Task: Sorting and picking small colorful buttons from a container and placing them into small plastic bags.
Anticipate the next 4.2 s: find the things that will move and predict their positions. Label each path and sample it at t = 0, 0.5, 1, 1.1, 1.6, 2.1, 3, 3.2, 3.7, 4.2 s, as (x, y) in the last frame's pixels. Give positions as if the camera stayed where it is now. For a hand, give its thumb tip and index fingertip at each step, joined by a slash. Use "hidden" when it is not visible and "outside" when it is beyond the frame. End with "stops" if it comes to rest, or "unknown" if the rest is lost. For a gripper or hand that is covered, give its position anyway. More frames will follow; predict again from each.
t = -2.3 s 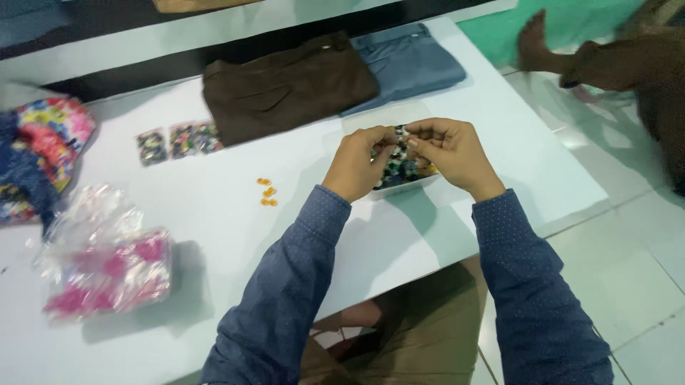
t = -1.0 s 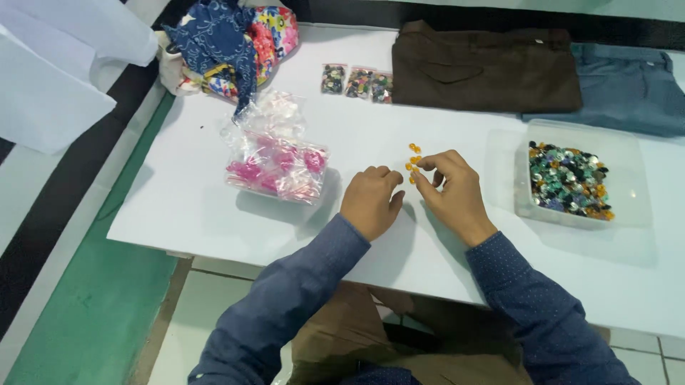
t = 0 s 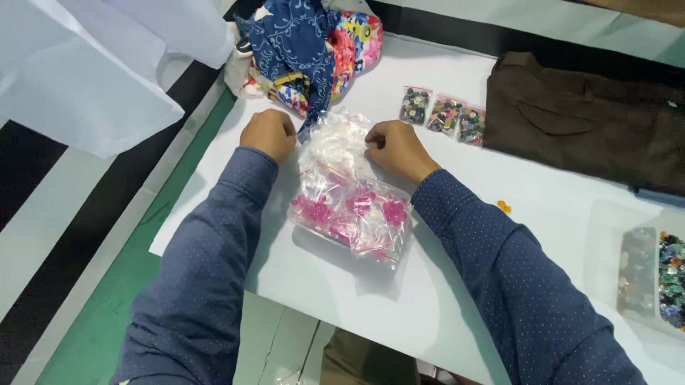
small clear zip bag: hidden (337, 109) (548, 160) (561, 176) (567, 180) (564, 175) (554, 197) (543, 197) (518, 174) (540, 184)
orange button: (501, 203) (501, 203) (501, 203) (501, 203) hidden hidden hidden hidden hidden (570, 183)
left hand: (292, 139)/(292, 135) (329, 87)/(342, 90) (519, 174)/(515, 173) (531, 187)/(532, 184) (547, 186)/(535, 193) (535, 188)/(563, 166) (540, 209)/(568, 178) (540, 206)/(555, 181) (529, 185)/(524, 155) (549, 202)/(545, 165)
right hand: (370, 152)/(367, 142) (360, 124)/(361, 74) (571, 159)/(561, 157) (585, 178)/(584, 174) (562, 203)/(559, 197) (531, 202)/(551, 176) (568, 194)/(566, 188) (570, 193)/(564, 187) (524, 219)/(516, 215) (588, 192)/(589, 180)

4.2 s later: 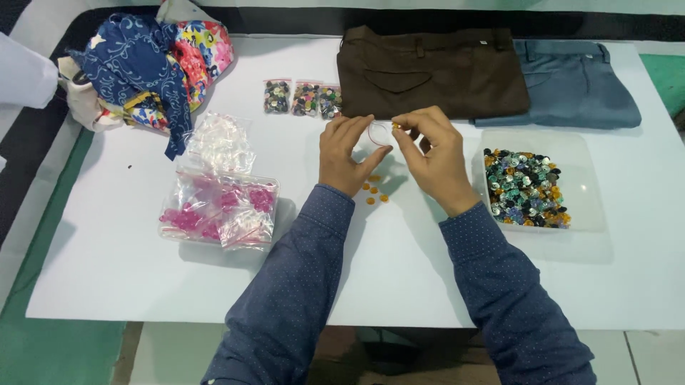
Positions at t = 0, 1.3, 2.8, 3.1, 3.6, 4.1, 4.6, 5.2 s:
small clear zip bag: (377, 135) (378, 137) (386, 140) (390, 147) (360, 133) (394, 155) stops
orange button: (375, 179) (403, 132) hidden hidden hidden hidden hidden hidden
orange button: (384, 198) (384, 198) (409, 137) hidden hidden hidden hidden hidden
orange button: (370, 201) (370, 201) (370, 201) (378, 189) (394, 166) (415, 135) hidden hidden
left hand: (390, 149)/(373, 117) (389, 150)/(375, 120) (397, 152)/(384, 124) (405, 160)/(393, 130) (377, 137)/(355, 114) (410, 163)/(398, 133) (409, 162)/(400, 130) (374, 150)/(378, 141)
right hand: (396, 130)/(393, 120) (404, 136)/(401, 132) (408, 141)/(407, 131) (404, 143)/(404, 129) (374, 199)/(368, 193) (414, 137)/(413, 127) (423, 157)/(408, 123) (393, 167)/(395, 157)

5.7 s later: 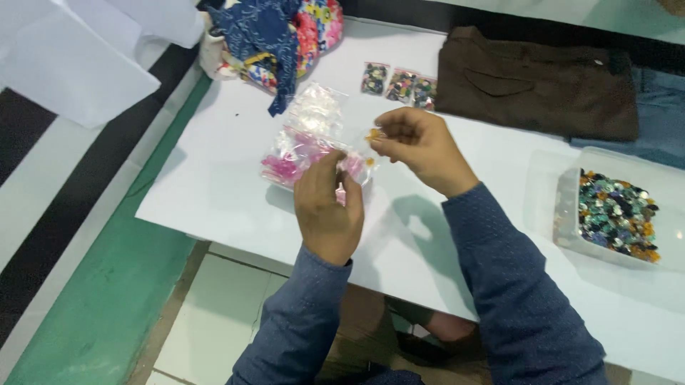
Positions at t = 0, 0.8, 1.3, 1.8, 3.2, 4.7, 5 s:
small clear zip bag: (369, 148) (339, 168) stops
left hand: (346, 177)/(345, 155) (310, 179)/(305, 168) (427, 214)/(430, 209) (602, 227)/(621, 217) (604, 200)/(605, 195) (641, 192)/(642, 190) (583, 180)/(593, 177)
right hand: (374, 146)/(377, 123) (346, 137)/(343, 133) (431, 179)/(428, 171) (639, 229)/(637, 215) outside/(666, 206) (666, 220)/(678, 191) (617, 204)/(618, 183)

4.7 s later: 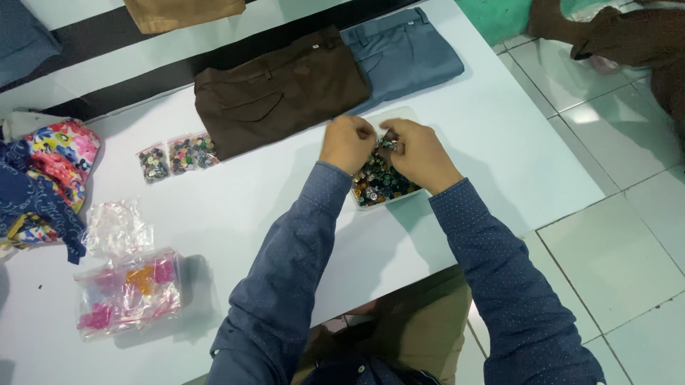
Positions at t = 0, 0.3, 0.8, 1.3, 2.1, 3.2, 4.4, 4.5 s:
orange button: hidden hidden hidden hidden hidden (302, 174) (263, 185) (264, 187)
orange button: hidden hidden hidden hidden hidden (313, 169) (264, 183) (265, 184)
left hand: (372, 137)/(374, 134) (339, 149)/(343, 143) (374, 155)/(377, 156) (359, 150)/(366, 141) (355, 147)/(361, 146) (302, 181)/(303, 172) (260, 193)/(260, 186) (259, 192)/(260, 185)
right hand: (388, 153)/(382, 129) (360, 158)/(352, 142) (402, 152)/(394, 144) (393, 150)/(385, 138) (391, 145)/(386, 141) (312, 178)/(306, 170) (265, 189)/(259, 182) (265, 188)/(259, 181)

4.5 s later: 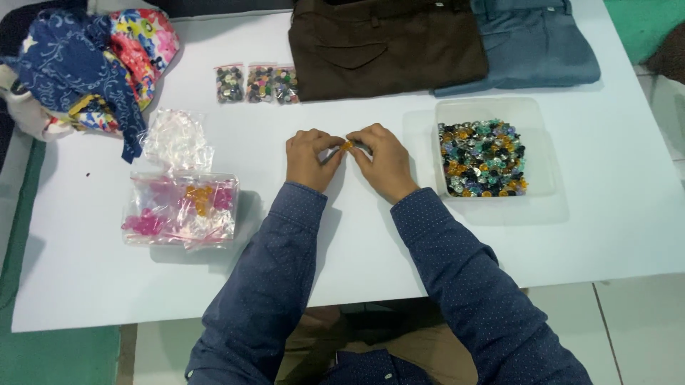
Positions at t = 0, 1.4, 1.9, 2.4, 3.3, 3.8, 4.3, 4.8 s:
left hand: (339, 151)/(342, 143) (457, 144)/(468, 138) (470, 151)/(472, 150) (474, 141)/(486, 131) (468, 145)/(474, 136) stops
right hand: (352, 148)/(348, 138) (507, 156)/(500, 151) (523, 167)/(514, 151) (512, 179)/(507, 164) (506, 154)/(497, 142) (522, 148)/(518, 137) (503, 147)/(496, 136) (513, 145)/(504, 139)

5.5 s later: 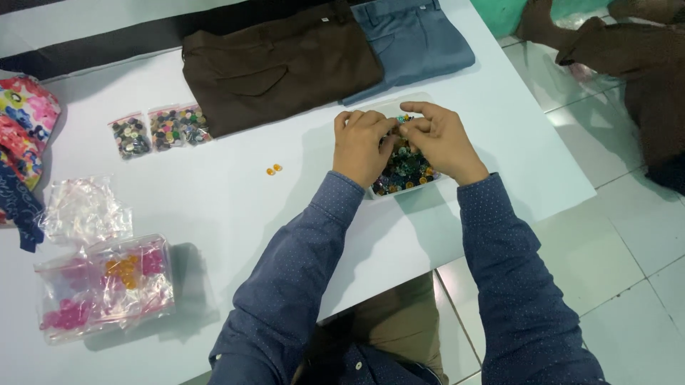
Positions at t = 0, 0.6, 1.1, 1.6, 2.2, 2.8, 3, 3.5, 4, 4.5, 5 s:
left hand: (391, 137)/(395, 124) (379, 137)/(386, 129) (378, 142)/(382, 133) (378, 143)/(383, 132) (402, 133)/(410, 124) (385, 138)/(392, 129) (387, 139)/(392, 129) (369, 148)/(369, 142) (278, 194)/(271, 189) (275, 190)/(269, 185) (272, 193)/(269, 186)
right hand: (407, 131)/(403, 108) (409, 152)/(398, 140) (403, 140)/(400, 127) (403, 135)/(392, 119) (412, 129)/(409, 114) (405, 145)/(398, 129) (401, 135)/(395, 125) (386, 138)/(384, 124) (284, 185)/(278, 178) (282, 186)/(276, 180) (283, 188)/(282, 183)

